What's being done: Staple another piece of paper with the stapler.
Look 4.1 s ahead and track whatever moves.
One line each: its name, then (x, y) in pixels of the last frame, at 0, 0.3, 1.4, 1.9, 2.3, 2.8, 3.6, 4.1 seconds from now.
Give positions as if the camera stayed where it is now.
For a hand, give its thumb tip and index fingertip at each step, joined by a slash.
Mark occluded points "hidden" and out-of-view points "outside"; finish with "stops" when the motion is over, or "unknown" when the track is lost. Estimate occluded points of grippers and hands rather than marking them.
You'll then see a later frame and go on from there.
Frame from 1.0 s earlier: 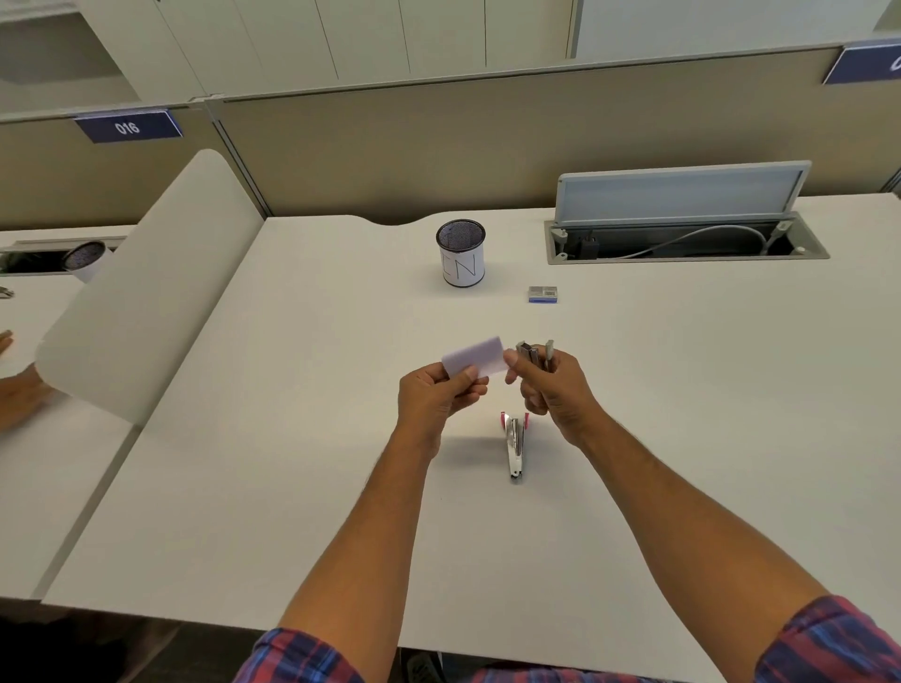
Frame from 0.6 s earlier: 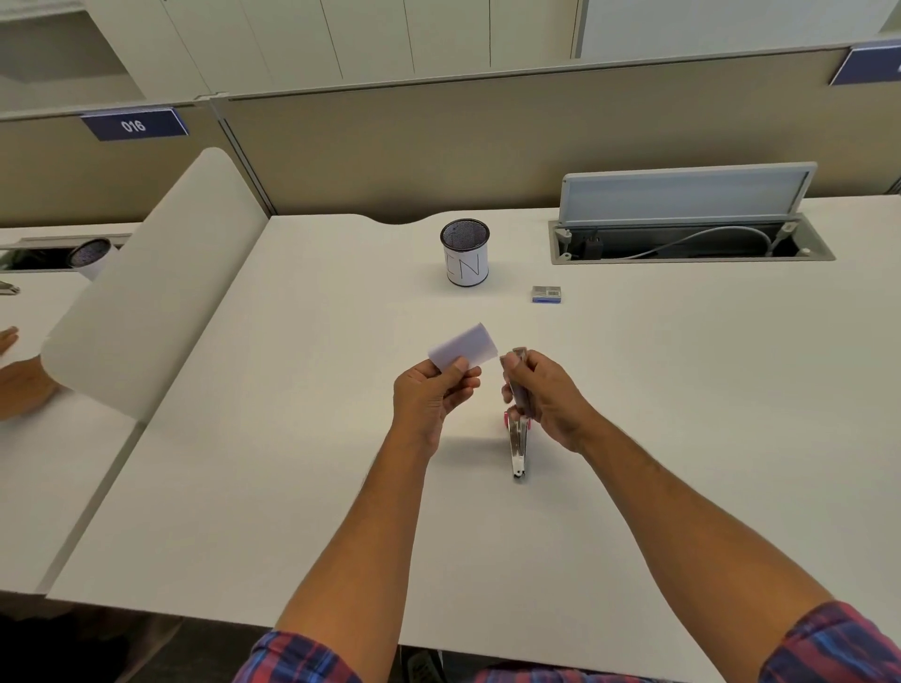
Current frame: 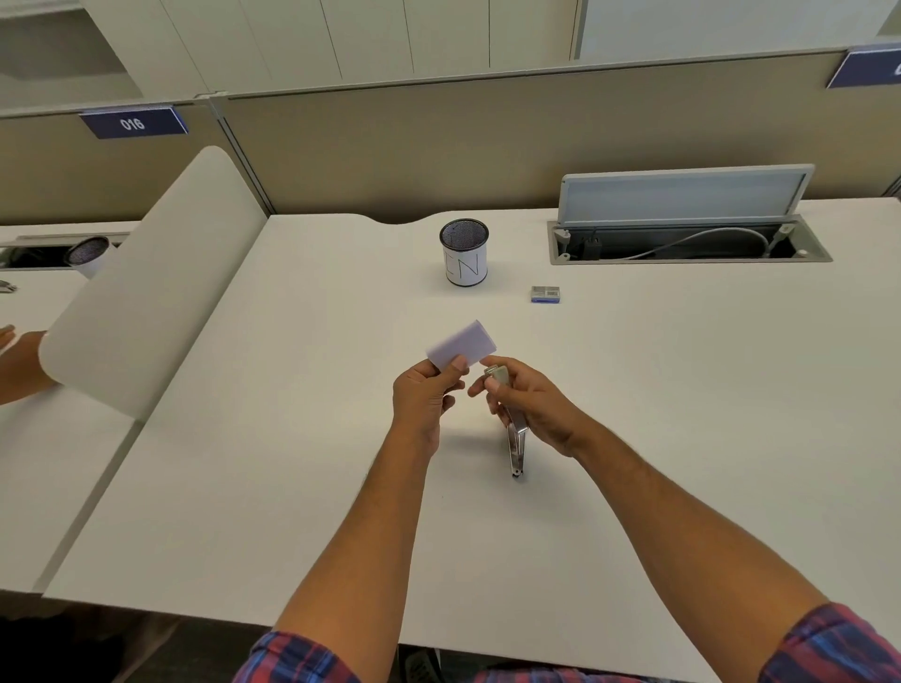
small folded white paper: (462, 346) (462, 346) (490, 362) (485, 360) (491, 361) (493, 365) (497, 356) (492, 355)
left hand: (465, 362)/(463, 362) (463, 360)/(463, 362) (491, 379)/(485, 375) (470, 364)/(472, 375) (475, 366)/(477, 373) (475, 365)/(479, 374) (498, 368)/(505, 368) (482, 368)/(493, 374)
right hand: (485, 381)/(479, 364) (474, 395)/(475, 369) (487, 378)/(487, 376) (487, 378)/(487, 380) (487, 379)/(486, 382) (490, 377)/(488, 384) stops

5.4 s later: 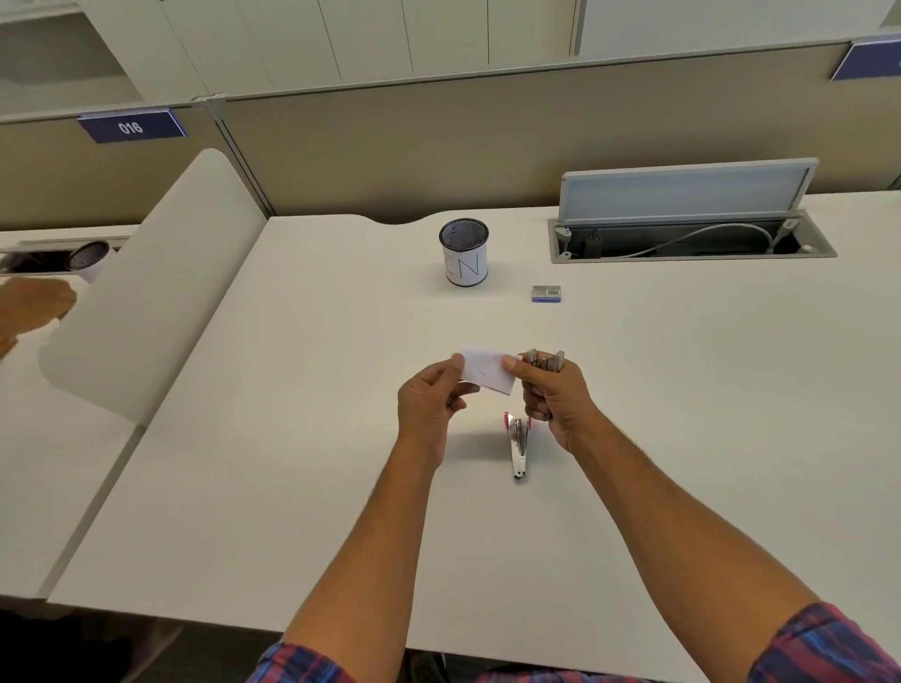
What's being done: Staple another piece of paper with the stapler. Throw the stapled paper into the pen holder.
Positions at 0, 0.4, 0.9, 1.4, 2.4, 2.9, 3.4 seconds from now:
small folded white paper: (487, 370) (485, 359) (472, 290) (483, 221) (469, 240) stops
grey metal stapler: (545, 366) (542, 366) (532, 291) (531, 214) (510, 232) (527, 332) (579, 409)
left hand: (458, 358)/(468, 368) (466, 361)/(466, 361) (455, 300)/(455, 297) (465, 263)/(453, 231) (470, 264)/(453, 232) (513, 323)/(515, 314) (574, 397)/(578, 407)
right hand: (505, 362)/(514, 369) (506, 358)/(516, 375) (497, 292)/(500, 303) (498, 216)/(505, 220) (494, 207)/(491, 245) (535, 323)/(517, 335) (591, 397)/(583, 430)

